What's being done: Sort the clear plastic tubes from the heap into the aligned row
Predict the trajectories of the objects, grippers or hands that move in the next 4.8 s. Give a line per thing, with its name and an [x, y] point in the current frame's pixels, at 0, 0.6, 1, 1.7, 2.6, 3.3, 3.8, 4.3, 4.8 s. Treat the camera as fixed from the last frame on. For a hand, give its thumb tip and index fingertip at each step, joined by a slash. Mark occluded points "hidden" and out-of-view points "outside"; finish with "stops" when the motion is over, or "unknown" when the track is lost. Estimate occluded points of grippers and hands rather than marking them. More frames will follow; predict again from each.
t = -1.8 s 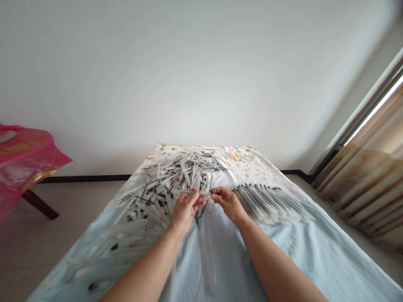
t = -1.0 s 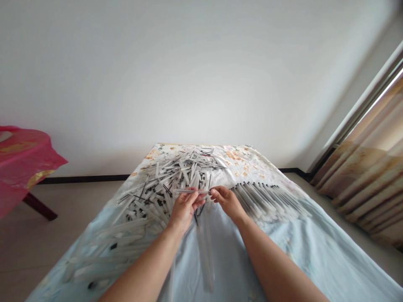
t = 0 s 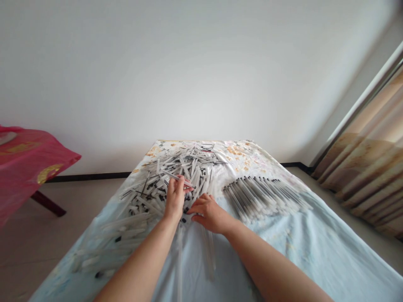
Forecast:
clear plastic pen tube: [181, 180] [200, 181] [209, 187] [207, 192] [208, 191] [211, 196] [256, 175] hidden hidden
left hand: [183, 178]/[184, 178] [198, 188]/[200, 182] [204, 193]/[206, 189] [204, 195]/[207, 192] [203, 194]/[206, 190] [207, 198]/[209, 196] [206, 194]/[207, 187] [201, 238]/[189, 240] [191, 229]/[195, 220]
right hand: [192, 219]/[187, 216] [223, 180]/[217, 179] [225, 182]/[219, 181] [221, 187]/[216, 186] [221, 190]/[215, 188] [224, 195]/[219, 196] [266, 178]/[262, 176] [235, 205]/[236, 205] [198, 242]/[199, 224]

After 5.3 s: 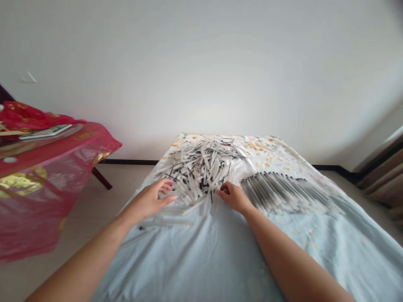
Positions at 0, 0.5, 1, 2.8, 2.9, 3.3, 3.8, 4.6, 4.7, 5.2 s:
clear plastic pen tube: hidden hidden hidden hidden hidden hidden hidden [197, 173] [197, 172] [196, 158]
left hand: [176, 198]/[176, 185] [161, 228]/[163, 196] [179, 205]/[179, 181] [166, 165]/[163, 166] [169, 165]/[167, 165] [180, 162]/[177, 163] [189, 163]/[187, 161] [201, 177]/[207, 174] [202, 177]/[206, 175] [199, 161]/[201, 152]
right hand: [218, 191]/[221, 192] [216, 193]/[215, 195] [216, 194]/[214, 195] [211, 198]/[211, 193] [211, 198]/[211, 193] [210, 197]/[210, 192] [216, 192]/[212, 190] [219, 188]/[214, 188] stops

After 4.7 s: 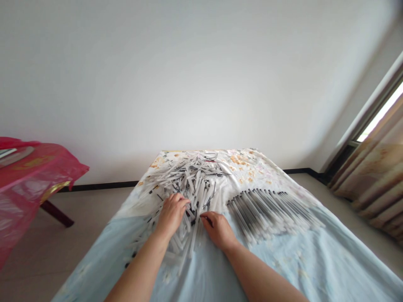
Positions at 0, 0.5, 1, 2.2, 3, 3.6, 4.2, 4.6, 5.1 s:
clear plastic pen tube: [180, 201] [176, 190] [170, 198] [183, 196] [199, 201] [201, 203] [193, 201] [188, 196] [187, 194]
thin black pen refill: hidden hidden hidden [206, 203] [228, 189] [216, 194] hidden hidden hidden
left hand: [186, 207]/[191, 203] [179, 193]/[181, 181] [174, 199]/[175, 191] [185, 201]/[189, 191] [201, 204]/[204, 198] [203, 206]/[206, 199] [197, 201]/[198, 195] [190, 198]/[191, 191] [188, 198]/[190, 190]
right hand: [205, 219]/[200, 218] [205, 217]/[199, 217] [208, 210]/[204, 207] [207, 207]/[201, 207] [225, 190]/[221, 194] [241, 183]/[232, 175] [215, 208]/[211, 202] [210, 212]/[205, 209] [201, 225]/[193, 223]

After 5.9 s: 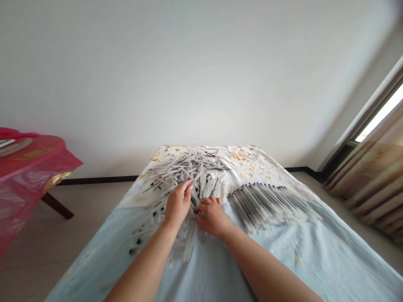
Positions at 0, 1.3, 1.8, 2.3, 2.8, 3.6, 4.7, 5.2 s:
clear plastic pen tube: [190, 185] [208, 193] [208, 193] [210, 194] [211, 195] [210, 195] [188, 190] [184, 189]
left hand: [191, 188]/[194, 180] [204, 197]/[209, 192] [205, 197]/[209, 192] [206, 197]/[210, 193] [206, 198]/[210, 194] [206, 198]/[211, 194] [197, 191]/[194, 185] [196, 189]/[193, 186]
right hand: [198, 216]/[196, 213] [224, 188]/[222, 186] [224, 189]/[221, 188] [226, 191]/[224, 188] [228, 186]/[226, 196] [226, 190]/[223, 190] [210, 210]/[206, 208] [201, 226]/[199, 227]

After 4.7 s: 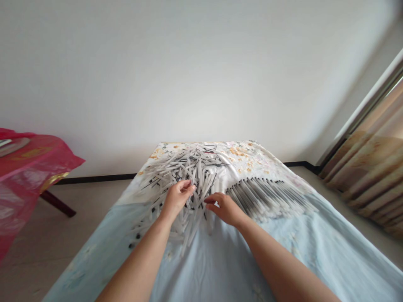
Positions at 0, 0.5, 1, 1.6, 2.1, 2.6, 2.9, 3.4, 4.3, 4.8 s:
clear plastic pen tube: [186, 187] [182, 186] [187, 184] [183, 184] [190, 188] [193, 190] [194, 189] [194, 191] [221, 191] [242, 204]
left hand: [194, 187]/[192, 182] [193, 186]/[190, 183] [193, 184]/[189, 182] [188, 182]/[184, 181] [191, 183]/[187, 183] [197, 188]/[193, 188] [198, 189]/[193, 188] [197, 188]/[193, 189] [206, 193]/[205, 189] [209, 227]/[199, 229]
right hand: [207, 206]/[203, 204] [198, 222]/[197, 223] [191, 215]/[193, 214] [194, 217]/[196, 214] [204, 202]/[207, 209] [206, 200]/[204, 202] [206, 200]/[204, 203] [207, 199]/[204, 203] [224, 198]/[220, 189] [241, 200]/[239, 193]

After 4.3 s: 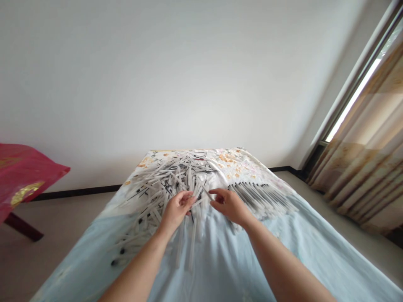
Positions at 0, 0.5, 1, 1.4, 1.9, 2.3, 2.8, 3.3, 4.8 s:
clear plastic pen tube: [210, 196] [231, 209] hidden hidden hidden hidden hidden hidden hidden
clear plastic pen tube: hidden hidden hidden hidden [183, 210] [173, 196] [172, 197] [173, 195] [183, 197]
thin black pen refill: hidden hidden hidden hidden hidden hidden hidden [195, 207] [219, 182]
left hand: [196, 199]/[194, 195] [199, 234]/[189, 237] [185, 223]/[181, 226] [185, 202]/[184, 204] [187, 208]/[191, 207] [177, 193]/[178, 189] [176, 195]/[177, 188] [178, 195]/[180, 188] [185, 195]/[189, 193]
right hand: [213, 203]/[209, 195] [229, 204]/[228, 197] [200, 213]/[198, 208] [199, 211]/[195, 211] [198, 213]/[193, 213] [197, 214]/[192, 212] [178, 211]/[182, 211] [196, 211]/[196, 214] [217, 182]/[214, 182]

